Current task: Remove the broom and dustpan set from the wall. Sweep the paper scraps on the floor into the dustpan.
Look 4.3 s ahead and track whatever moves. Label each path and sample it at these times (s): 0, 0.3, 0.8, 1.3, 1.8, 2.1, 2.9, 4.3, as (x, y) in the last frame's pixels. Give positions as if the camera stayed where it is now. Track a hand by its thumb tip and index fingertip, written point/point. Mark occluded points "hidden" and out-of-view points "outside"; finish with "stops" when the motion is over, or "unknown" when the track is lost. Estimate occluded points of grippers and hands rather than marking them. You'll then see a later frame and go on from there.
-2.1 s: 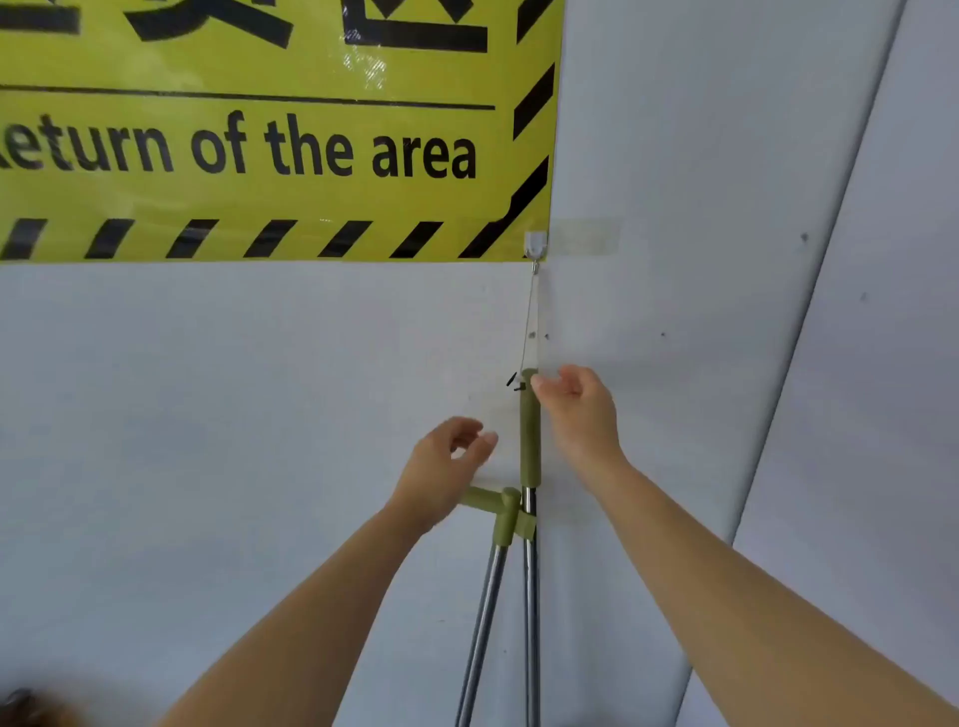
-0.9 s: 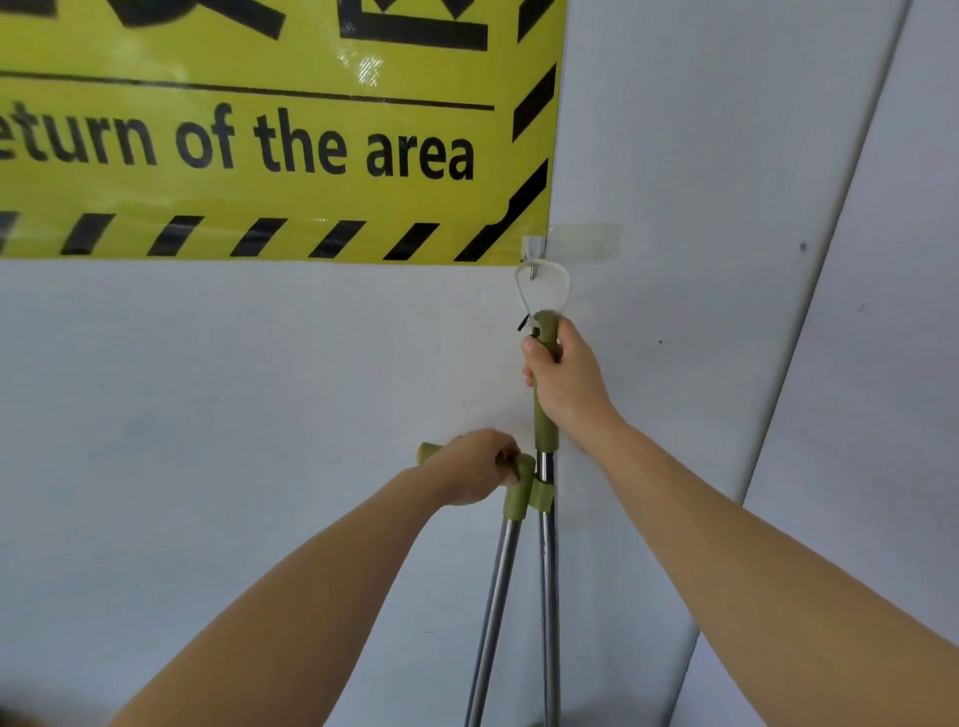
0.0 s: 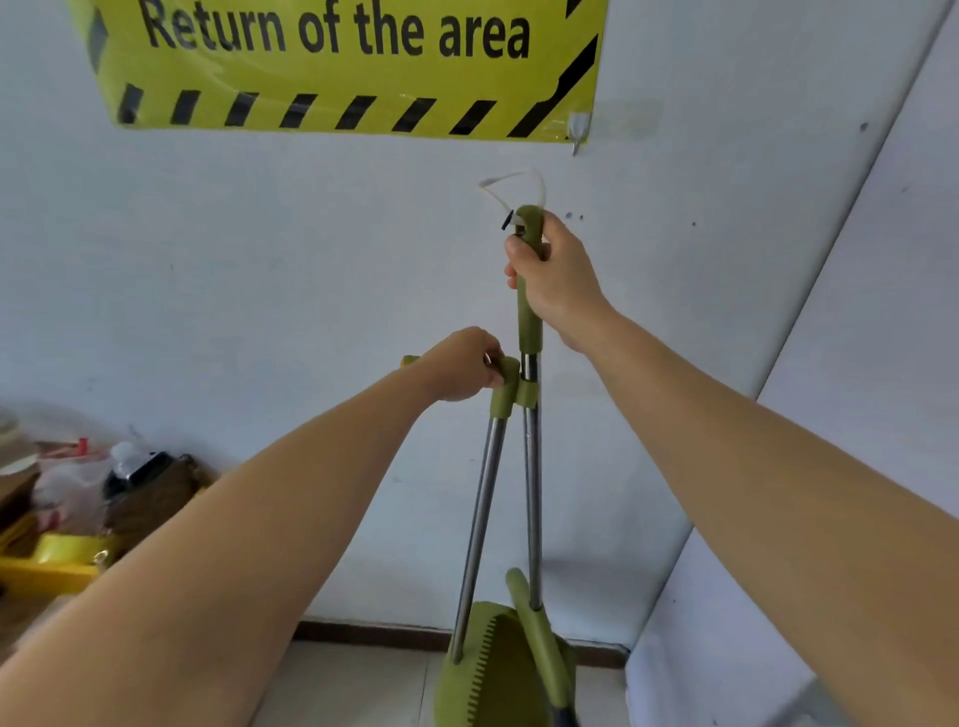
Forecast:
green broom with hanging loop: (533, 480) (510, 553) (384, 669) outside outside outside hidden hidden
green long-handled dustpan: (477, 577) (466, 699) outside outside outside outside hidden hidden
left hand: (501, 376)/(499, 367) (463, 441)/(459, 429) (340, 558)/(333, 542) outside outside outside unknown
right hand: (514, 234)/(508, 225) (472, 304)/(466, 300) (304, 432)/(305, 434) outside outside unknown

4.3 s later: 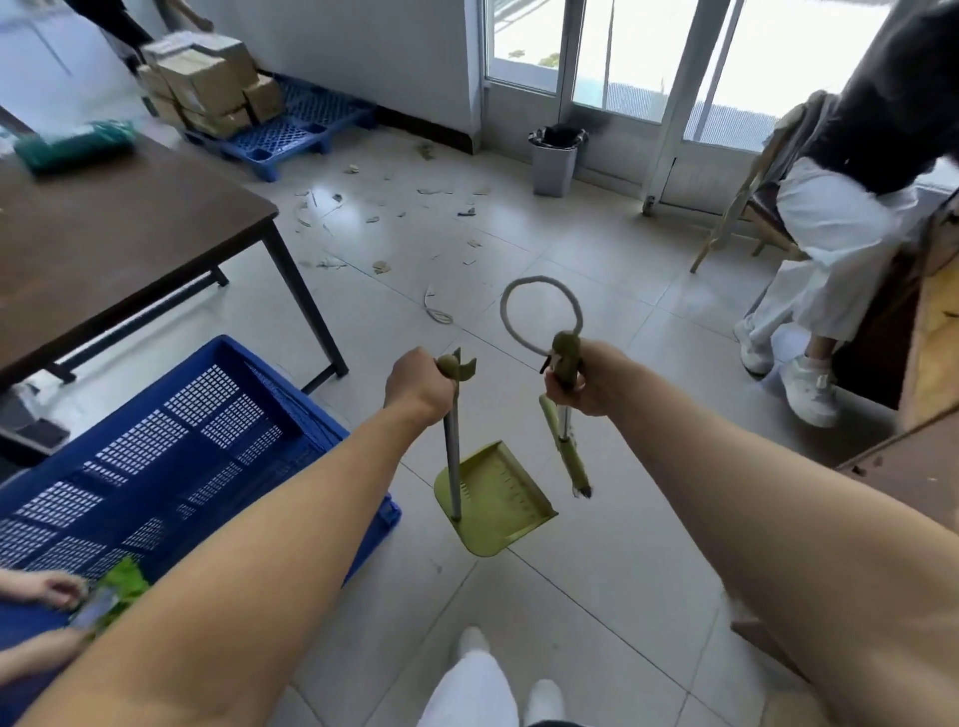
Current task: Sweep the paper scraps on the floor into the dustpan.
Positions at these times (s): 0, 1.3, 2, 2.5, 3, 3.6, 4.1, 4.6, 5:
green broom with hanging loop: (565, 420) (509, 198) (471, 162) (456, 149) (440, 166) (406, 158) (440, 152) (411, 143) (468, 141)
green long-handled dustpan: (479, 487) (448, 234) (419, 191) (398, 166) (383, 158) (357, 155) (353, 141) (366, 144) (396, 125)
left hand: (451, 376)/(440, 371) (413, 180)/(409, 185) (384, 145)/(380, 148) (365, 127)/(358, 130) (344, 120)/(334, 124) (317, 124)/(312, 131) (319, 112)/(313, 118) (340, 118)/(335, 120) (376, 99)/(371, 101)
right hand: (552, 359)/(554, 359) (502, 170)/(502, 165) (463, 138)/(464, 135) (446, 129)/(449, 127) (431, 147)/(433, 148) (412, 145)/(410, 140) (429, 141)/(425, 135) (425, 141)/(423, 132) (465, 131)/(465, 124)

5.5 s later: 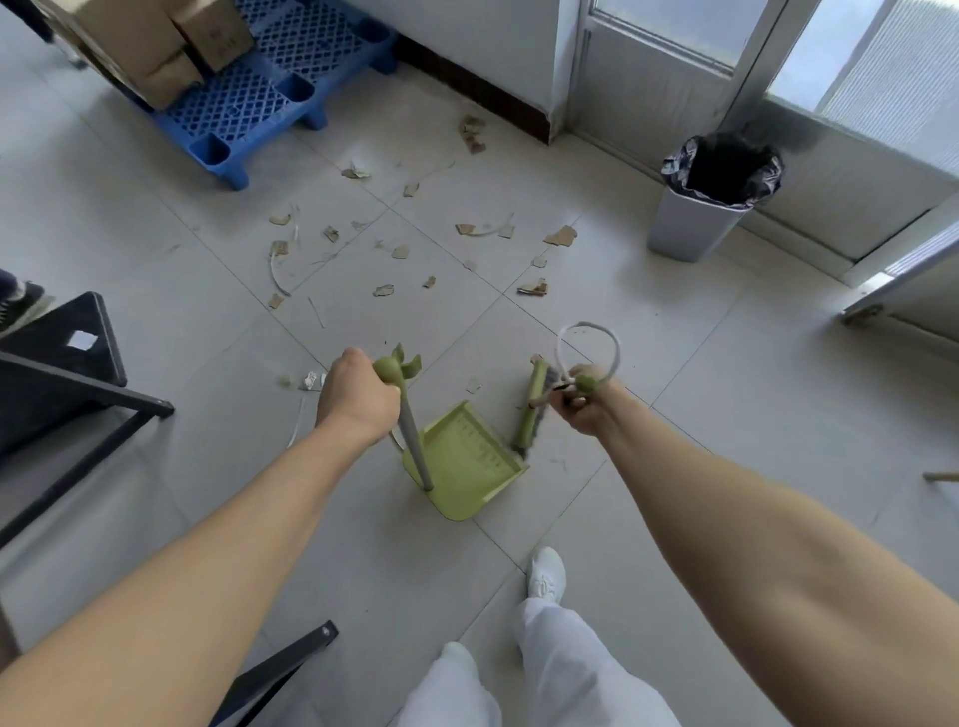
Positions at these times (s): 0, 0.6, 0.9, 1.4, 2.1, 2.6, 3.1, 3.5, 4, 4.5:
green broom with hanging loop: (545, 399) (651, 375) (568, 308) (623, 246) (628, 181) (671, 152) (540, 143) (596, 122) (558, 139) (579, 88)
green long-handled dustpan: (450, 454) (478, 370) (483, 324) (498, 258) (582, 188) (548, 151) (490, 142) (495, 132) (491, 124) (477, 105)
left hand: (381, 383)/(375, 374) (424, 289)/(410, 278) (431, 256)/(422, 245) (464, 193)/(458, 183) (537, 137)/(532, 129) (503, 96)/(495, 95) (443, 92)/(438, 88) (449, 76)/(438, 78) (450, 72)/(442, 72) (449, 52)/(442, 52)
right hand: (571, 382)/(571, 380) (642, 350)/(646, 340) (569, 312)/(574, 297) (622, 261)/(618, 257) (624, 200)/(625, 186) (664, 161)/(661, 145) (537, 149)/(539, 140) (596, 132)/(596, 116) (556, 149)/(556, 137) (588, 98)/(585, 79)

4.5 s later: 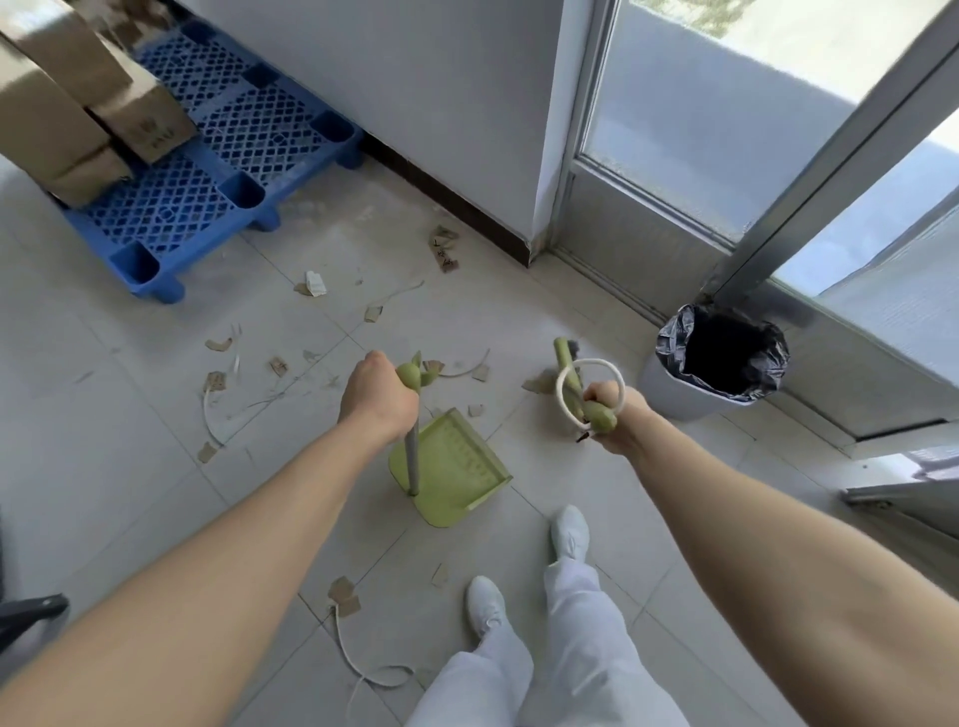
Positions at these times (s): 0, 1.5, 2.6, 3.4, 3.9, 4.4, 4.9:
green broom with hanging loop: (577, 393) (557, 309) (458, 270) (563, 182) (484, 150) (467, 134) (421, 125)
green long-handled dustpan: (441, 462) (489, 351) (402, 298) (469, 199) (457, 173) (416, 154) (374, 152)
left hand: (402, 389)/(394, 376) (430, 300)/(412, 295) (340, 257)/(330, 252) (420, 164)/(409, 163) (406, 143)/(396, 140) (364, 126)/(358, 133) (329, 117)/(323, 125)
right hand: (588, 404)/(585, 387) (556, 302)/(554, 296) (476, 267)/(471, 259) (562, 162)/(553, 158) (509, 137)/(504, 131) (463, 132)/(461, 119) (436, 121)/(433, 117)

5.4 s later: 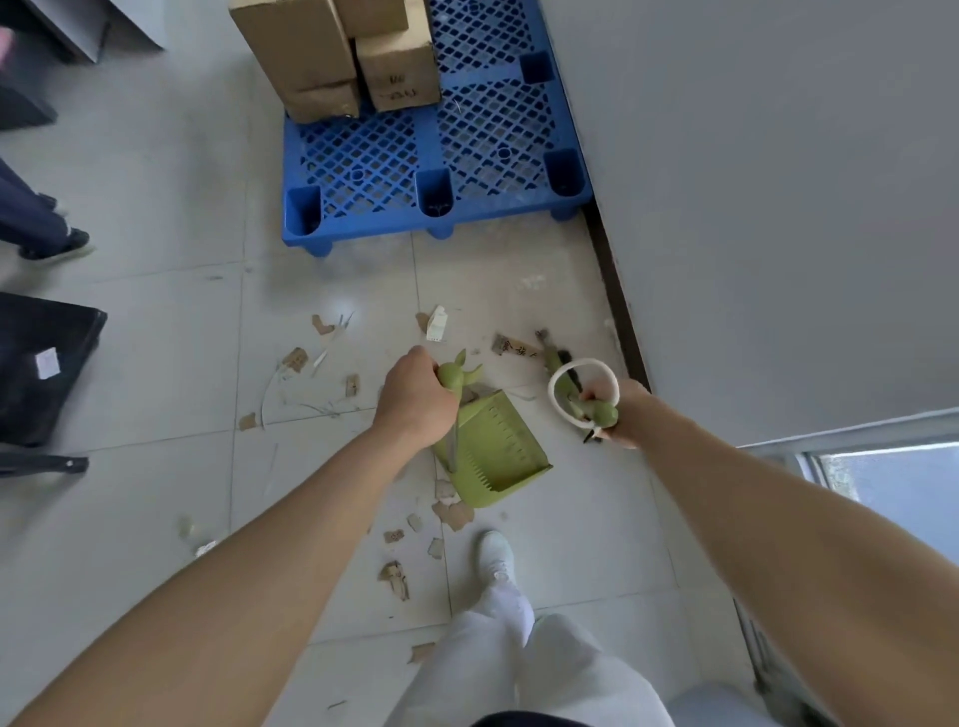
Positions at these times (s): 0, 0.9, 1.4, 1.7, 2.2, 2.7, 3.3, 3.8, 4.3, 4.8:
green broom with hanging loop: (574, 394) (626, 324) (589, 316) (568, 347) (507, 317) (489, 314) (517, 211) (536, 180) (457, 161) (399, 190)
green long-handled dustpan: (481, 445) (552, 380) (520, 424) (493, 435) (466, 427) (434, 382) (434, 290) (463, 211) (439, 215) (373, 223)
left hand: (449, 375)/(438, 380) (498, 327)/(493, 332) (446, 373)/(443, 375) (420, 391)/(414, 393) (389, 377)/(378, 374) (373, 356)/(363, 350) (379, 253)/(370, 253) (405, 195)/(392, 194) (375, 192)/(363, 190) (306, 223)/(294, 212)
right hand: (589, 406)/(587, 400) (638, 320)/(637, 313) (600, 300)/(601, 296) (566, 328)/(565, 325) (526, 302)/(522, 298) (491, 314)/(488, 307) (519, 210)/(517, 191) (517, 169)/(514, 163) (466, 168)/(458, 154) (400, 198)/(394, 191)

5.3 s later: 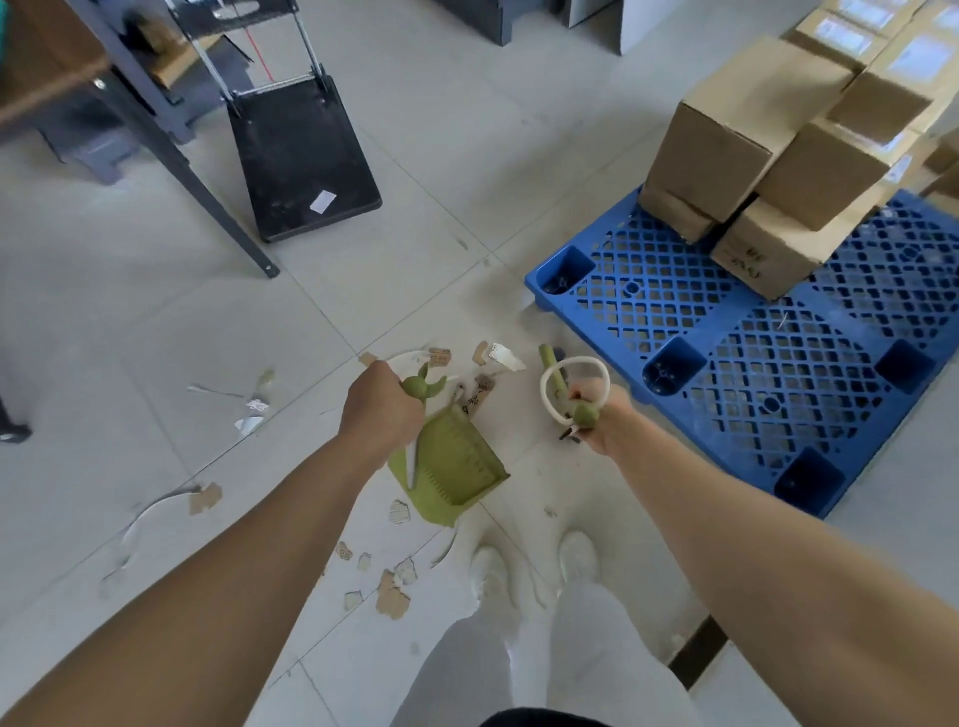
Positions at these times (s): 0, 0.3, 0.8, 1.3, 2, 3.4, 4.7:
green broom with hanging loop: (568, 399) (558, 393) (549, 377) (552, 403) (569, 340) (483, 218) (427, 182)
green long-handled dustpan: (441, 460) (443, 456) (472, 482) (510, 487) (473, 422) (422, 305) (395, 199)
left hand: (411, 398)/(402, 395) (396, 415)/(383, 416) (401, 427)/(389, 434) (427, 449)/(410, 455) (399, 387)/(386, 390) (355, 278)/(346, 286) (338, 188)/(331, 190)
right hand: (571, 402)/(566, 395) (555, 379)/(546, 378) (563, 378)/(561, 367) (554, 395)/(555, 383) (560, 315)/(552, 311) (486, 214)/(475, 205) (433, 196)/(426, 192)

